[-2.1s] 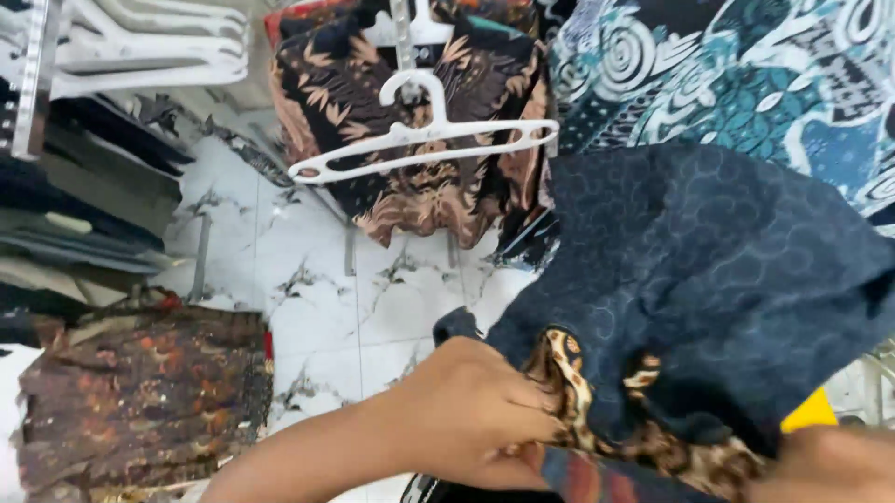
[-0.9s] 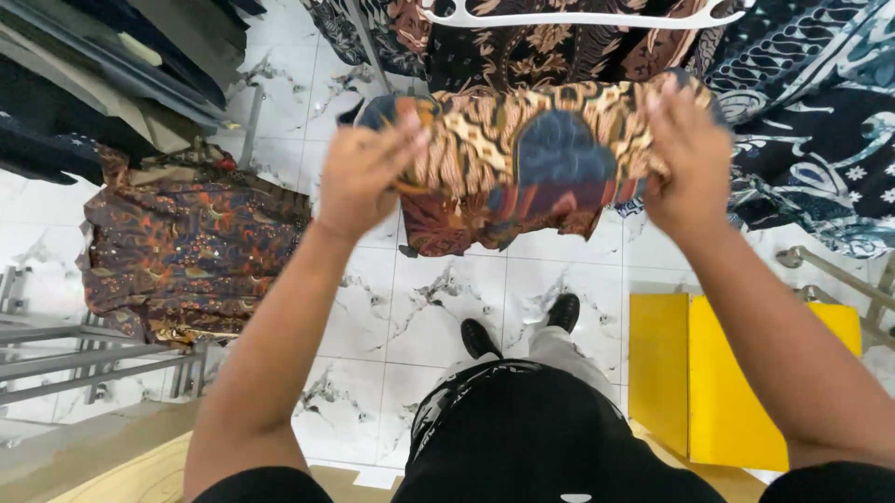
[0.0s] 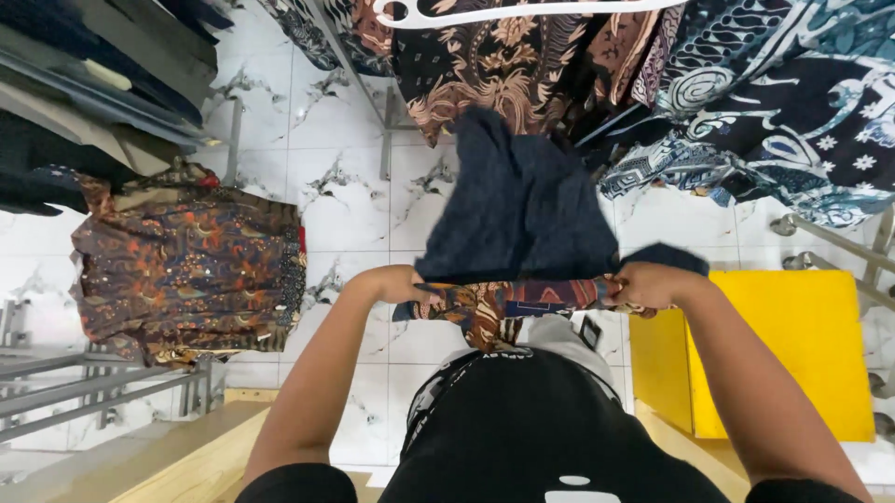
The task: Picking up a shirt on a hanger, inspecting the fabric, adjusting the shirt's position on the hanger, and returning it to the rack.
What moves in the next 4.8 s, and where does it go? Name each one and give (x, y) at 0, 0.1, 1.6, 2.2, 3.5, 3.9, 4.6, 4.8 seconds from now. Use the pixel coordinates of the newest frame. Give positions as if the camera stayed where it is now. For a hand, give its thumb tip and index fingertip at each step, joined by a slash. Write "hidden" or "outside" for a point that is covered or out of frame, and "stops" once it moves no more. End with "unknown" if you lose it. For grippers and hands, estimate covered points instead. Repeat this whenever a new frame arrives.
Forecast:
navy and orange batik shirt: (520, 258) (510, 267) (540, 269) (522, 237) (563, 250) (548, 235) (557, 262) (555, 240)
white plastic hanger marked 63-65: (524, 7) (524, 7) (524, 7) (524, 7) (524, 7) (524, 7) outside outside
left hand: (440, 298)/(422, 302) (436, 291)/(419, 296) (445, 298)/(441, 305) (429, 276)/(433, 275) (552, 242)/(526, 258) (571, 262)/(542, 275) (540, 257)/(517, 278) (532, 236)/(524, 243)
right hand: (609, 291)/(619, 298) (600, 291)/(611, 299) (629, 289)/(635, 291) (601, 265)/(603, 267) (609, 142)/(621, 122) outside outside outside

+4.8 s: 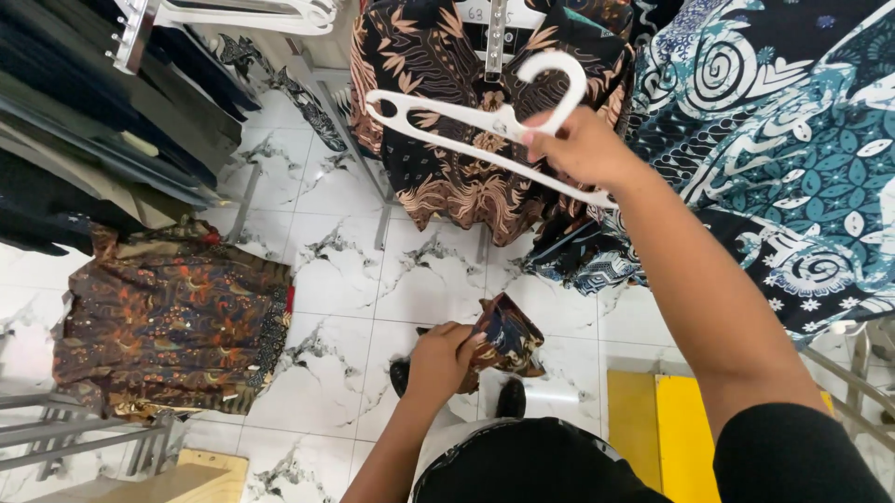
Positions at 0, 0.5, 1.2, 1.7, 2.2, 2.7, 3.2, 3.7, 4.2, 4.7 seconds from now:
navy and orange batik shirt: (503, 342) (479, 292) (498, 304) (528, 347) (506, 371) (506, 385) (490, 343) (469, 330) (434, 332) (429, 301)
white plastic hanger marked 63-65: (501, 133) (559, 276) (600, 313) (568, 331) (556, 363) (541, 369) (570, 360) (535, 341) (465, 323) (461, 280)
left hand: (481, 337)/(475, 341) (469, 289)/(475, 284) (487, 284)/(493, 276) (534, 335)/(537, 324) (537, 357)/(541, 350) (513, 366)/(503, 355) (411, 320)/(396, 306) (395, 288)/(405, 264) (443, 278)/(457, 270) (458, 213)/(459, 217)
right hand: (532, 142)/(519, 137) (570, 285)/(567, 302) (619, 322)/(614, 332) (591, 337)/(586, 332) (553, 371)/(547, 377) (541, 371)/(552, 393) (577, 366)/(565, 363) (524, 350)/(517, 346) (448, 313)/(445, 316) (474, 291)/(485, 258)

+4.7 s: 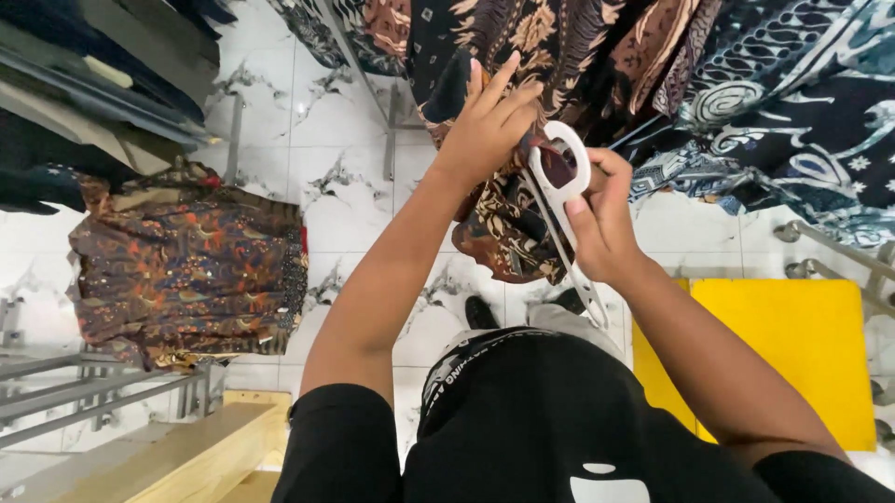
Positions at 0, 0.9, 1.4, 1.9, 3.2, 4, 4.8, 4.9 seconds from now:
navy and orange batik shirt: (506, 217) (573, 181) (581, 207) (580, 191) (566, 125) (553, 122) (532, 110) (526, 112)
white plastic hanger marked 63-65: (548, 189) (535, 147) (542, 130) (561, 101) (598, 6) stops
left hand: (523, 113)/(526, 118) (494, 96)/(526, 88) (494, 96)/(530, 78) (503, 89)/(517, 68) (495, 9)/outside (371, 117)/(339, 100) (352, 203)/(346, 214) (353, 209)/(349, 221)
right hand: (580, 196)/(585, 158) (658, 201)/(662, 201) (621, 265)/(629, 266) (575, 257)/(592, 247) (664, 15)/(730, 39) (751, 176)/(752, 185) (529, 140)/(527, 111) (527, 122)/(534, 101)

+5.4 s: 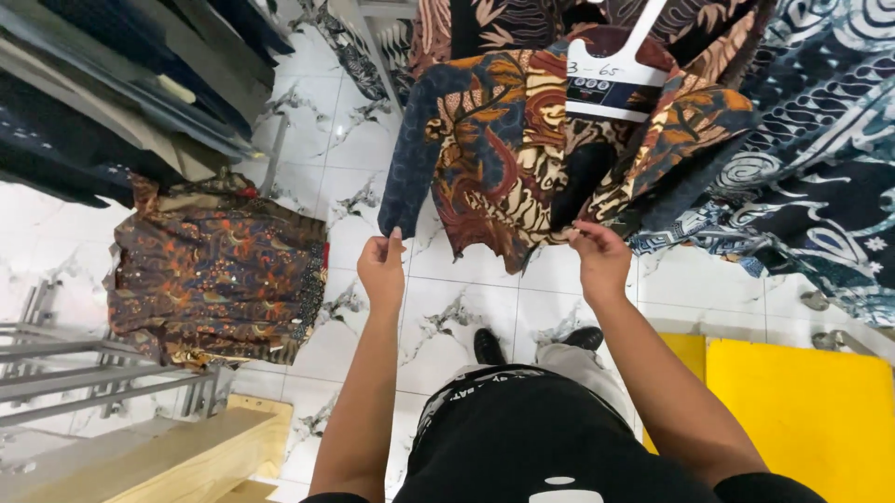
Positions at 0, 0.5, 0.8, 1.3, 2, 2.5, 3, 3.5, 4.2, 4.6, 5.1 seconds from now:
navy and orange batik shirt: (559, 161) (588, 178) (592, 184) (582, 173) (579, 180) (584, 174) (582, 170) (582, 171) (581, 180) (584, 181) (575, 182)
left hand: (397, 236)/(399, 248) (558, 250)/(558, 221) (554, 235)/(558, 206) (554, 251)/(558, 237) (559, 260)/(564, 257) (568, 256)/(570, 253) (569, 255)/(575, 245) (570, 255)/(590, 229) (584, 255)/(605, 243) (587, 255)/(610, 241) (574, 254)/(584, 245)
right hand: (571, 235)/(578, 222) (595, 278)/(614, 272) (594, 287)/(599, 291) (582, 277)/(592, 278) (570, 270)/(573, 264) (583, 265)/(581, 263) (575, 261)/(577, 262) (576, 255)/(579, 260) (601, 261)/(615, 271) (601, 254)/(609, 276) (589, 266)/(605, 262)

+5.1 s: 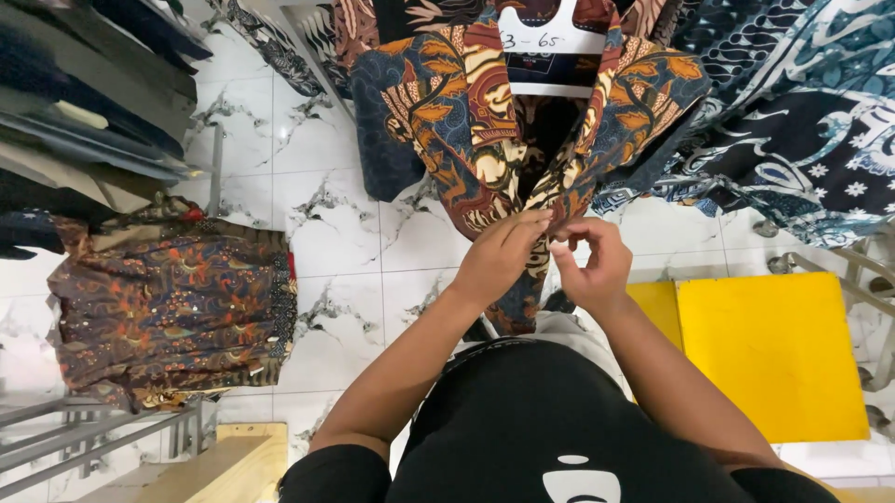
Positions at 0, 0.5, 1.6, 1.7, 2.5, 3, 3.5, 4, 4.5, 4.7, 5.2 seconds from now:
navy and orange batik shirt: (529, 154) (536, 150) (549, 123) (553, 118) (566, 110) (568, 103) (562, 108) (566, 104) (569, 98) (568, 96) (574, 92)
left hand: (540, 227)/(548, 217) (534, 235)/(546, 232) (529, 140)/(524, 130) (530, 138)/(527, 133) (584, 160)/(574, 158) (582, 160)/(575, 158) (575, 161)/(569, 157) (582, 158)/(580, 149) (625, 170)/(626, 142) (626, 151)/(653, 106) (621, 127)/(622, 99)
right hand: (556, 237)/(570, 230) (565, 200)/(575, 209) (570, 210)/(582, 209) (574, 204)/(583, 204) (595, 176)/(596, 173) (591, 179)/(589, 180) (583, 177)/(588, 179) (579, 171)/(598, 182) (599, 162)/(610, 171) (604, 166)/(611, 170) (632, 134)/(658, 124)

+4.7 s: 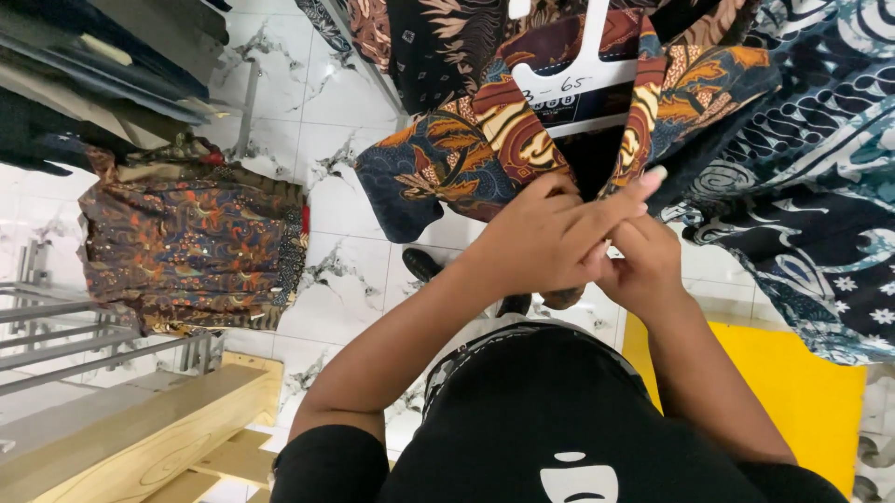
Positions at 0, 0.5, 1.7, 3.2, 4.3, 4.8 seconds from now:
navy and orange batik shirt: (562, 151) (571, 147) (573, 150) (558, 149) (557, 132) (581, 137)
left hand: (604, 237)/(642, 198) (610, 203)/(617, 172) (585, 210)/(585, 208) (533, 190)/(552, 144) (565, 192)/(545, 199) (596, 163)/(594, 168)
right hand: (593, 229)/(601, 234) (630, 202)/(660, 200) (598, 205)/(599, 195) (558, 216)/(558, 225) (617, 163)/(620, 162) (626, 178)/(625, 180)

